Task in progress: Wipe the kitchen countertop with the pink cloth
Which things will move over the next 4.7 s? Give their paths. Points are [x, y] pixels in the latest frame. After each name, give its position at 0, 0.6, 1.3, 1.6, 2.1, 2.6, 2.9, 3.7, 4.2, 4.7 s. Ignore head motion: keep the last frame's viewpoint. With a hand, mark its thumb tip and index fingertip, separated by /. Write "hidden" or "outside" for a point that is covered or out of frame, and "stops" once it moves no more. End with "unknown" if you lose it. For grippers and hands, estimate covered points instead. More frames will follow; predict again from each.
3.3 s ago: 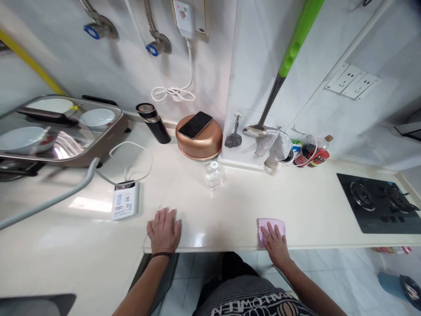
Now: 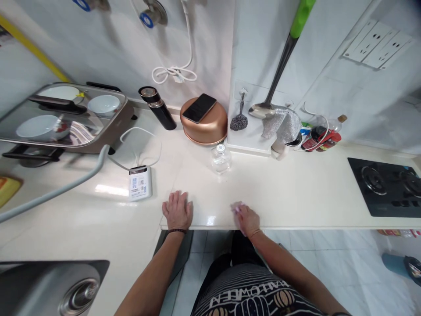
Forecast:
pink cloth: [237, 212] [302, 203] [280, 187] [288, 179] [232, 190] [293, 194] [254, 199] [299, 210] [299, 209] [253, 189]
clear plastic bottle: [220, 159] [220, 159] [220, 159] [220, 159] [220, 159] [220, 159] [220, 159] [257, 179] [257, 178] hidden
left hand: [189, 202]/[185, 192] [188, 202]/[184, 193] [187, 201]/[183, 193] [188, 201]/[184, 193] [188, 202]/[184, 193] [189, 202]/[185, 193] [216, 184]/[200, 171] [246, 188]/[249, 172] [250, 188]/[249, 170] unknown
right hand: [238, 210]/[238, 207] [306, 195]/[309, 196] [282, 181]/[283, 181] [291, 172]/[293, 173] [231, 191]/[232, 189] [296, 188]/[298, 190] [255, 200]/[256, 197] [301, 208]/[303, 207] [301, 207]/[303, 206] [258, 193]/[256, 189]

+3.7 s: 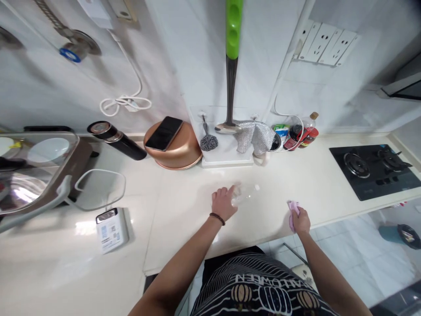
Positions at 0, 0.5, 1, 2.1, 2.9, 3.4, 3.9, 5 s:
pink cloth: [293, 212] [293, 211] [244, 203] [261, 183] [224, 175] [272, 164] [288, 159] [264, 198]
clear plastic bottle: [243, 194] [243, 193] hidden [194, 181] stops
right hand: [294, 210]/[296, 208] [294, 209]/[296, 206] [249, 206]/[247, 201] [262, 182]/[262, 179] [232, 182]/[226, 177] [274, 169]/[273, 164] [289, 162]/[290, 158] [268, 207]/[265, 198]

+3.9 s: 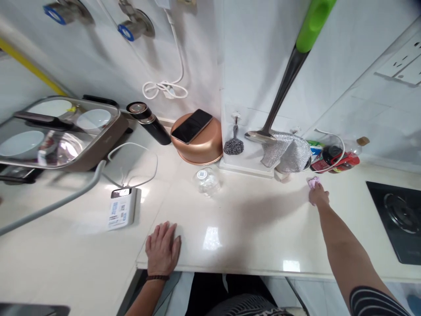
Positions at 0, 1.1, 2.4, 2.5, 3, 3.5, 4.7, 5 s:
pink cloth: [313, 183] [277, 221] [316, 251] [328, 251] [225, 204] [248, 197] [194, 262] [186, 204]
left hand: [176, 238]/[175, 225] [180, 237]/[177, 225] [179, 239]/[177, 226] [179, 239]/[177, 226] [178, 239]/[176, 226] [177, 239]/[177, 227] [176, 243]/[174, 227] [168, 248]/[157, 232]
right hand: [314, 187]/[316, 182] [278, 232]/[277, 221] [314, 258]/[315, 248] [324, 254]/[327, 248] [228, 216]/[225, 208] [251, 207]/[247, 199] [197, 264]/[189, 261] [187, 213]/[184, 206]

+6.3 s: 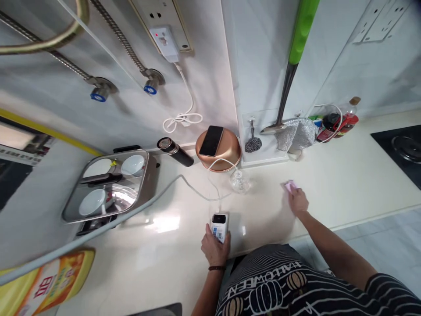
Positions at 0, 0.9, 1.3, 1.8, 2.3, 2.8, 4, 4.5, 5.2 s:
pink cloth: [290, 187] [326, 194] [314, 196] [340, 192] [318, 198] [331, 188] [339, 196] [345, 195] [318, 184]
clear plastic bottle: [240, 181] [240, 181] [240, 181] [240, 181] [240, 181] [240, 181] hidden [326, 189] [306, 184]
white power bank with cable: [219, 227] [252, 217] [268, 212] [290, 189] [292, 187] [286, 189] stops
left hand: [226, 232]/[206, 225] [257, 224]/[240, 211] [269, 219]/[257, 205] [291, 194]/[281, 181] [292, 195]/[283, 181] [278, 194]/[265, 186] unknown
right hand: [291, 193]/[290, 186] [327, 199]/[325, 193] [317, 204]/[312, 197] [343, 199]/[339, 192] [324, 205]/[318, 196] [333, 195]/[329, 187] [340, 201]/[337, 195] [347, 202]/[341, 196] [323, 189]/[317, 184]

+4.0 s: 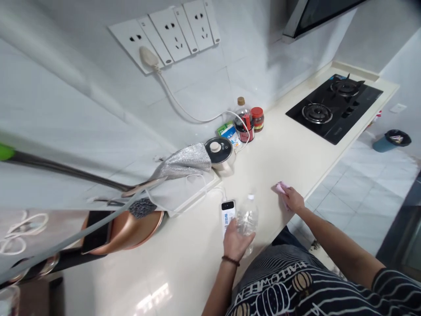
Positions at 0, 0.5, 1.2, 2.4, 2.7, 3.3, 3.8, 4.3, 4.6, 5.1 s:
pink cloth: [282, 189] [286, 185] [260, 188] [267, 152] [257, 187] [237, 167] [289, 134] [253, 172] [285, 155] [269, 175]
clear plastic bottle: hidden [262, 195] [242, 200] [234, 181] stops
right hand: [283, 193]/[281, 188] [289, 191]/[284, 186] [265, 190]/[260, 188] [269, 158]/[267, 154] [260, 189]/[255, 186] [240, 170]/[235, 167] [288, 137]/[288, 134] [257, 175]/[253, 172] [287, 160]/[284, 156] [274, 182]/[269, 177]

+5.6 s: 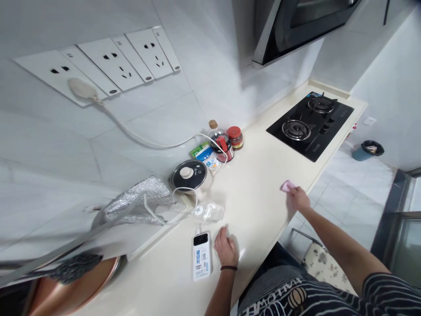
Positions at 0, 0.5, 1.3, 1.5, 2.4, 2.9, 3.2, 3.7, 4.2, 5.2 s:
pink cloth: [287, 187] [244, 249] [278, 206] [275, 204] [252, 159] [277, 165] [252, 140] [255, 133] [283, 148] [269, 157]
right hand: [289, 193]/[286, 188] [250, 252]/[243, 248] [279, 216]/[273, 208] [277, 217]/[270, 207] [255, 166]/[247, 162] [277, 173]/[272, 167] [250, 146]/[248, 141] [253, 138]/[251, 134] [282, 155]/[279, 148] [269, 165]/[264, 158]

